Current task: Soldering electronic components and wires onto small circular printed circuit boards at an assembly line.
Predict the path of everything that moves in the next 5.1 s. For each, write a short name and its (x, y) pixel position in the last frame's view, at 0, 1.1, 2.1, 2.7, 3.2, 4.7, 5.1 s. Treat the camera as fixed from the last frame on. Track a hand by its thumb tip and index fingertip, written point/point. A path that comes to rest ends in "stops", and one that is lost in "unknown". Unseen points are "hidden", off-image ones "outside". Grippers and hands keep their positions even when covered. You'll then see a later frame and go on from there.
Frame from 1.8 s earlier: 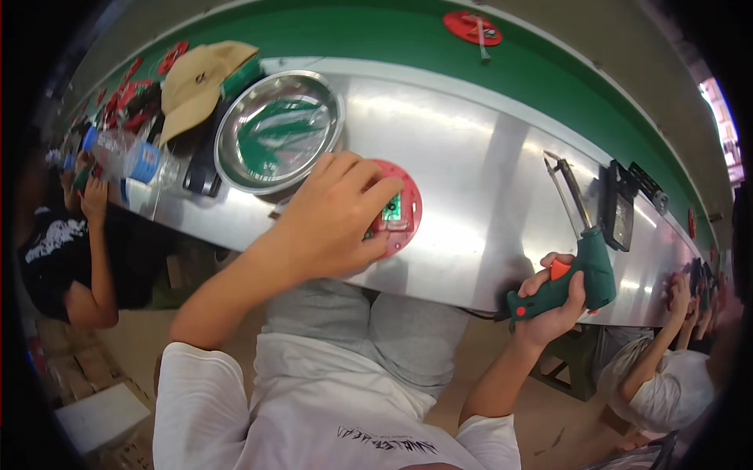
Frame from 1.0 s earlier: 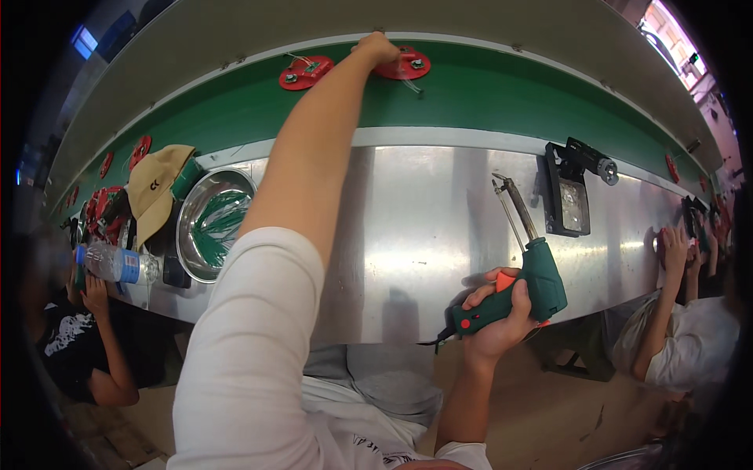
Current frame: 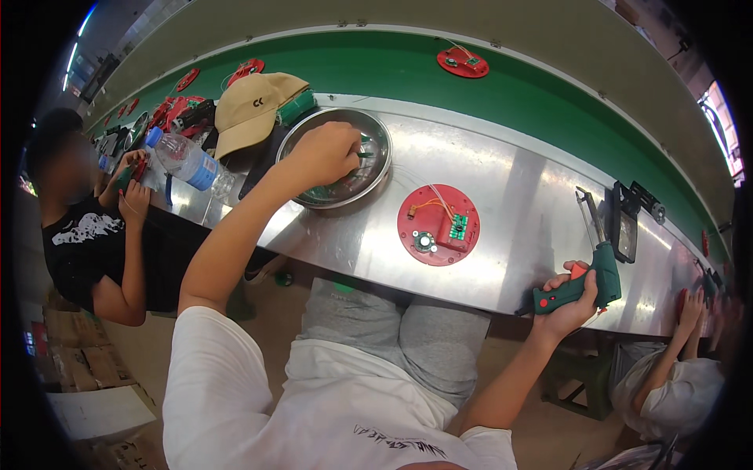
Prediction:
green soldering gun: (600, 276) (531, 319) (567, 311) (540, 321) (533, 321) (597, 268) (592, 273)
red disc with circuit board: (438, 224) (438, 224) (438, 224) (438, 224) (438, 224) (421, 233) (450, 241)
left hand: (351, 158)/(349, 152) (435, 231)/(436, 224) (437, 230)/(437, 226) (435, 231)/(441, 223) (436, 234)/(443, 225) (457, 237)/(454, 213) (460, 257)/(469, 217)
right hand: (594, 272)/(579, 264) (506, 335)/(521, 300) (544, 326)/(550, 290) (513, 336)/(521, 302) (504, 337)/(513, 307) (594, 266)/(575, 256) (583, 268)/(573, 261)

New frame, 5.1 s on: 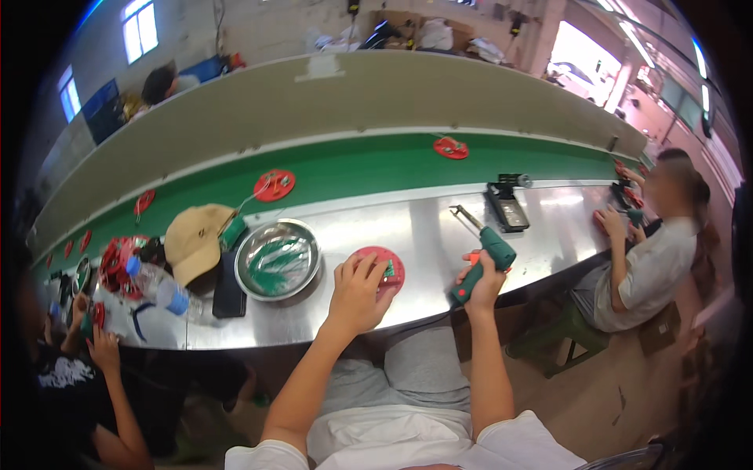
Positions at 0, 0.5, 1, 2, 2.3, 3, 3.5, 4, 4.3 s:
green soldering gun: (494, 250) (508, 260) (517, 266) (515, 254) (514, 256) (499, 267) (502, 259) (504, 257) (509, 255)
red disc with circuit board: (376, 273) (447, 167) stops
red disc with circuit board: (274, 184) (274, 184) (274, 184) (274, 184) (274, 184) (338, 174) (381, 252) (348, 284) (348, 284)
left hand: (393, 293)/(385, 264) (380, 233)/(382, 222) (379, 243)/(382, 235) (393, 242)/(392, 239) (358, 197)/(354, 199) (346, 165)/(338, 155) (382, 248)/(398, 236) (315, 252)/(329, 246) (289, 249)/(284, 242)
right hand: (485, 252)/(476, 252) (499, 257)/(489, 255) (515, 264)/(492, 259) (517, 247)/(497, 247) (513, 254)/(493, 256) (489, 262)/(475, 264) (496, 260)/(478, 257) (498, 255)/(481, 253) (504, 253)/(487, 251)

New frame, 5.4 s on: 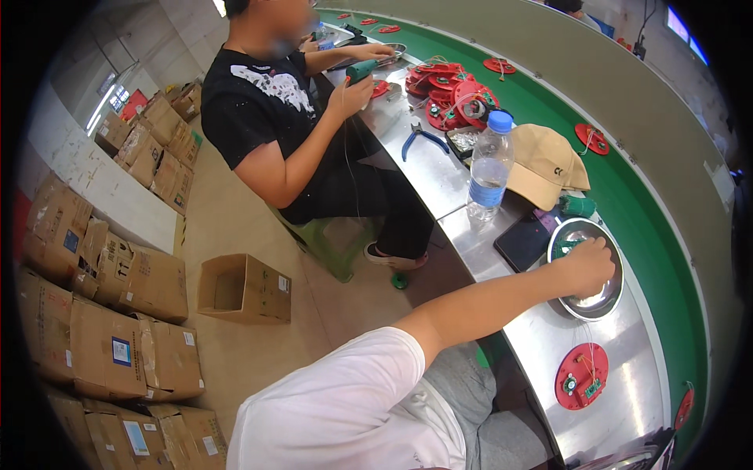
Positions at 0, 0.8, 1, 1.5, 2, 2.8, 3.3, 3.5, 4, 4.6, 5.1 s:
thin green wire: hidden hidden hidden (592, 371) (587, 380) (586, 383) (586, 383) (593, 380) (585, 385) stops
left hand: (594, 282)/(593, 277) (611, 255)/(612, 253) (615, 254)/(615, 253) (585, 365)/(592, 363) (579, 378)/(586, 377) (577, 381)/(585, 379) (576, 381)/(584, 379) (582, 377)/(596, 373) (578, 382)/(584, 382) stops
right hand: outside outside/(607, 469) outside/(609, 465) outside/(583, 461) outside/(566, 457) outside/(578, 459) outside/(578, 466) outside/(582, 464) outside/(571, 468) stops

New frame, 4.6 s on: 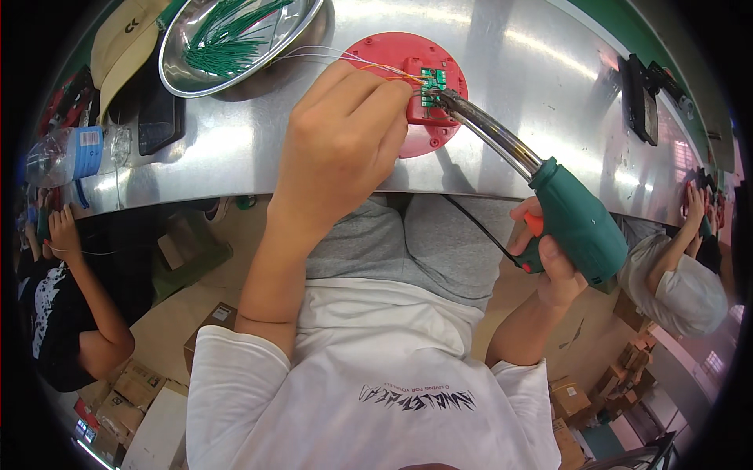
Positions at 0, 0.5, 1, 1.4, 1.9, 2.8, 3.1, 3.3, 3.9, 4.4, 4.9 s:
green soldering gun: (574, 217) (579, 210) (657, 199) (638, 170) (634, 197) (635, 204) (636, 194) (638, 187) (633, 175) (637, 177) (617, 211)
red disc with circuit board: (404, 94) (404, 94) (404, 94) (404, 94) (459, 112) (646, 21) stops
red disc with circuit board: hidden hidden hidden hidden hidden outside hidden (466, 61) (395, 85) stops
thin green wire: hidden hidden hidden hidden hidden hidden hidden hidden hidden outside (357, 41)
left hand: (398, 103)/(404, 95) (398, 103)/(404, 95) (397, 106)/(405, 95) (418, 114)/(420, 82) (446, 123)/(465, 86) outside unknown
right hand: (543, 243)/(542, 191) (546, 239)/(544, 193) (646, 206)/(624, 163) (634, 175)/(611, 149) (632, 193)/(612, 162) (630, 198)/(614, 170) (631, 189)/(613, 160) (632, 180)/(613, 152) (626, 168)/(609, 148) (631, 172)/(613, 150) (593, 218)/(592, 171)

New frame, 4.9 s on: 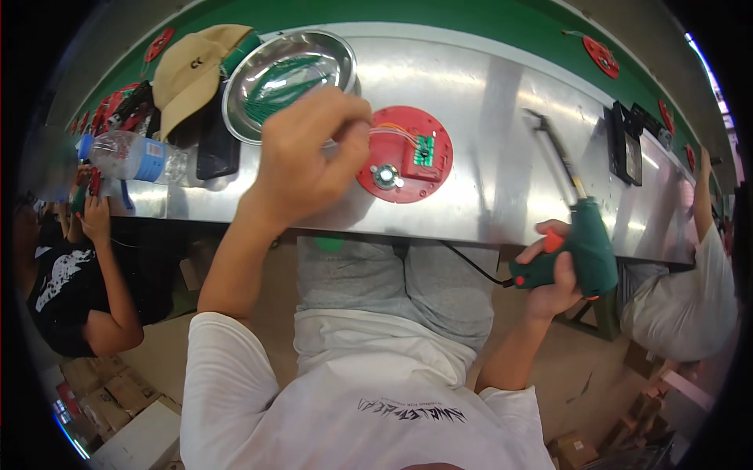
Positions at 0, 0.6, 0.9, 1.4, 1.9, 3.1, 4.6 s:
green soldering gun: (588, 247) (538, 251) (532, 249) (559, 255) (558, 258) (546, 268) (540, 261)
thin green wire: (374, 123) (409, 153) (409, 155) (411, 151) (408, 153) (410, 154) (414, 154)
left hand: (358, 121)/(360, 115) (400, 160)/(395, 155) (399, 160)/(393, 157) (400, 160)/(394, 159) (391, 154)/(392, 145) (396, 165)/(396, 157) (400, 165)/(401, 157)
right hand: (564, 255)/(566, 216) (499, 272)/(506, 240) (500, 273)/(506, 241) (533, 275)/(530, 230) (532, 279)/(531, 231) (506, 281)/(513, 254) (498, 274)/(509, 255)

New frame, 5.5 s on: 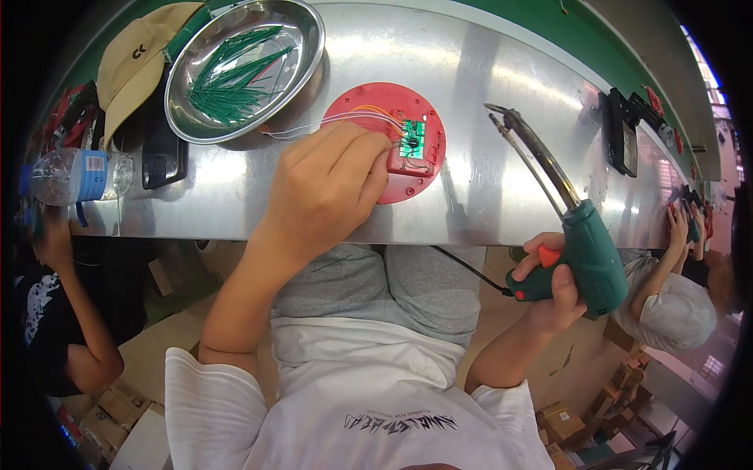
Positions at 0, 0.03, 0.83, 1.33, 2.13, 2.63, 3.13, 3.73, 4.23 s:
green soldering gun: (589, 256) (592, 255) (625, 229) (620, 245) (618, 241) (626, 212) (627, 217) (627, 226) (625, 223)
red disc with circuit board: (384, 142) (384, 142) (391, 135) outside stops
red disc with circuit board: hidden hidden outside outside (498, 34) (396, 101) (352, 111) (352, 111) (361, 110)
left hand: (379, 155)/(382, 146) (379, 155)/(381, 146) (357, 148)/(366, 88) outside (512, 30)/(494, 9) (409, 75)/(431, 69) (277, 55)/(274, 48) (258, 21)/(269, 13) (369, 151)/(381, 93)
right hand: (565, 269)/(558, 226) (569, 268)/(561, 225) (612, 226)/(599, 201) (610, 245)/(601, 220) (616, 232)/(609, 215) (619, 202)/(605, 193) (621, 207)/(605, 198) (622, 216)/(607, 205) (619, 213)/(607, 202)

